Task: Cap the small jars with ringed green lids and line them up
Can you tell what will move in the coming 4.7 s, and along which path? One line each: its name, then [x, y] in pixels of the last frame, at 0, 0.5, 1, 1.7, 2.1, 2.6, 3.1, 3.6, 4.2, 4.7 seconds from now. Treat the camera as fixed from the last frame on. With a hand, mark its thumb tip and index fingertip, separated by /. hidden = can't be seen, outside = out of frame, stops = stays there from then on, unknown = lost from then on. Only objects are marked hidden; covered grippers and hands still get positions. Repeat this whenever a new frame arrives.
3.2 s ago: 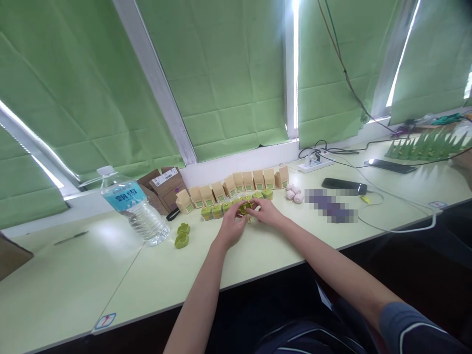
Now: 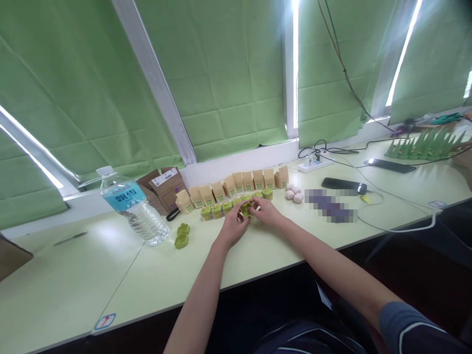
pale pink egg-shaped piece: [290, 195] hidden hidden [251, 199] [249, 204] [249, 205] [247, 206] [246, 208] stops
left hand: [248, 217]/[248, 202] [246, 217]/[245, 202] [246, 217]/[245, 202] [245, 216]/[243, 201] [246, 215]/[244, 202] [243, 215]/[244, 201] [244, 216]/[244, 202] [245, 216]/[244, 204] [243, 210]/[244, 203] [241, 206]/[243, 204]
right hand: [248, 209]/[246, 206] [281, 195]/[282, 189] [286, 197]/[280, 191] [251, 202]/[248, 196] [249, 205]/[247, 200] [249, 209]/[245, 202] [248, 208]/[247, 202] [246, 211]/[245, 206] [246, 213]/[243, 205] [244, 213]/[239, 203]

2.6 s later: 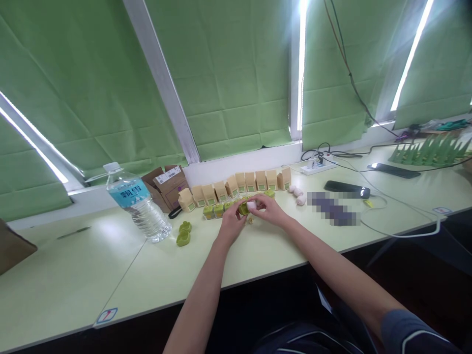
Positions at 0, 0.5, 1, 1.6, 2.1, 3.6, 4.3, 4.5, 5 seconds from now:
left hand: [245, 216]/[247, 202] [247, 216]/[247, 202] [247, 216]/[246, 204] [245, 210]/[246, 204] [244, 206]/[245, 204] [246, 207]/[247, 207] [243, 205]/[245, 203] [250, 212]/[247, 202] [245, 214]/[242, 203]

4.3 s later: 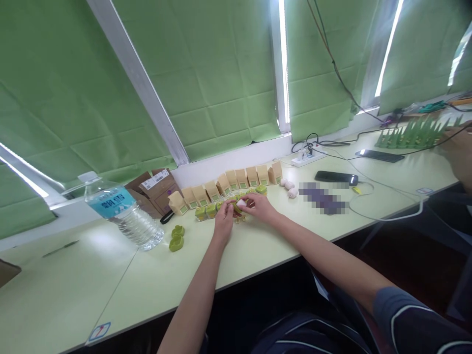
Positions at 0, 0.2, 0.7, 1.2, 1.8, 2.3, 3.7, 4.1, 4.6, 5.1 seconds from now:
green lid with gold ring: [237, 208] [238, 205] [231, 208] [230, 212] [229, 213] [233, 214] [227, 207] [233, 207] [234, 202] [233, 202]
left hand: [234, 204]/[237, 202] [242, 211]/[239, 200] [238, 213]/[234, 202] [238, 214]/[234, 204] [238, 216]/[233, 207] [241, 216]/[236, 207] [235, 210]/[230, 199] [239, 212]/[234, 199] [228, 204]/[227, 202] [236, 207]/[232, 201]
right hand: [240, 207]/[240, 201] [241, 204]/[241, 197] [243, 206]/[238, 202] [242, 206]/[237, 203] [239, 192]/[236, 192] [238, 198]/[238, 199] [238, 201]/[237, 195] [237, 202]/[234, 198] [234, 209]/[233, 200] [237, 200]/[236, 203]

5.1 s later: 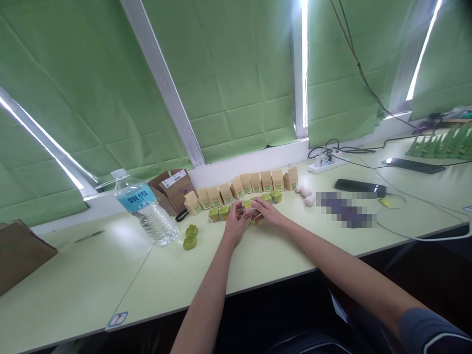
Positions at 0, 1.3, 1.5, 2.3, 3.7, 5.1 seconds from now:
green lid with gold ring: [248, 205] [286, 189] stops
small clear jar: [249, 211] [286, 195] stops
green lid: [191, 232] [191, 232] [191, 232] [191, 232] [244, 210] [248, 214]
small gold ring: hidden [257, 223] [257, 223] [254, 221] [251, 211] [252, 214]
left hand: [250, 211]/[245, 203] [247, 215]/[252, 213] [249, 217]/[254, 216] [247, 217]/[253, 217] [251, 215]/[246, 205] [253, 221]/[252, 208]
right hand: [251, 204]/[250, 206] [288, 196]/[288, 186] [287, 199]/[284, 186] [258, 226]/[259, 222] [251, 214]/[250, 211] [255, 216]/[250, 217]

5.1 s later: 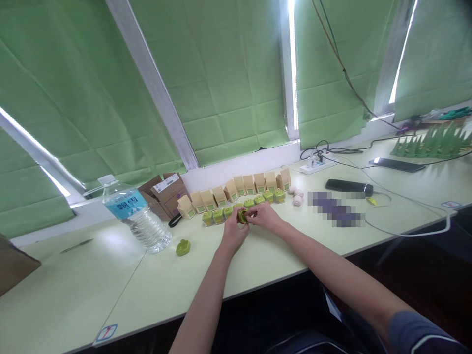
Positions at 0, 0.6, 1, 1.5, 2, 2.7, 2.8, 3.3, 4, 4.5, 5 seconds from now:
left hand: [247, 224]/[246, 211] [249, 217]/[242, 207] [249, 217]/[244, 206] [244, 214]/[243, 208] [244, 214]/[243, 210] [245, 215]/[243, 211] [246, 216]/[243, 211] [247, 216]/[244, 211] stops
right hand: [249, 218]/[244, 219] [245, 212]/[242, 212] [245, 213]/[244, 205] [243, 216]/[248, 208] [244, 217]/[248, 210] [247, 217]/[246, 211] [248, 217]/[246, 211] [249, 218]/[247, 213] [249, 217]/[247, 214] [249, 217]/[248, 215] [253, 204]/[255, 206]

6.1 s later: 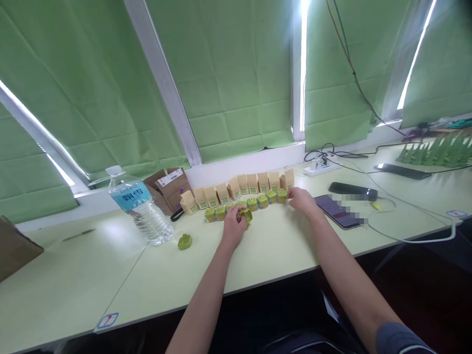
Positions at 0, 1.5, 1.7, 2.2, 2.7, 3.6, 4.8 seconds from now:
green lid: [246, 215] [238, 214] [237, 214] [238, 212] [242, 208] stops
pale pink egg-shaped piece: hidden [258, 222] [255, 224] [254, 213] [253, 210] stops
left hand: [244, 216]/[247, 210] [238, 204]/[237, 207] [234, 203]/[236, 208] [234, 203]/[240, 207] [239, 206]/[240, 201] [246, 211]/[242, 200] [249, 214]/[244, 203]
right hand: [294, 203]/[288, 199] [248, 228]/[255, 226] [250, 233]/[251, 229] [248, 215]/[248, 214] [252, 214]/[241, 212] [251, 207]/[247, 201] [248, 212]/[249, 207]

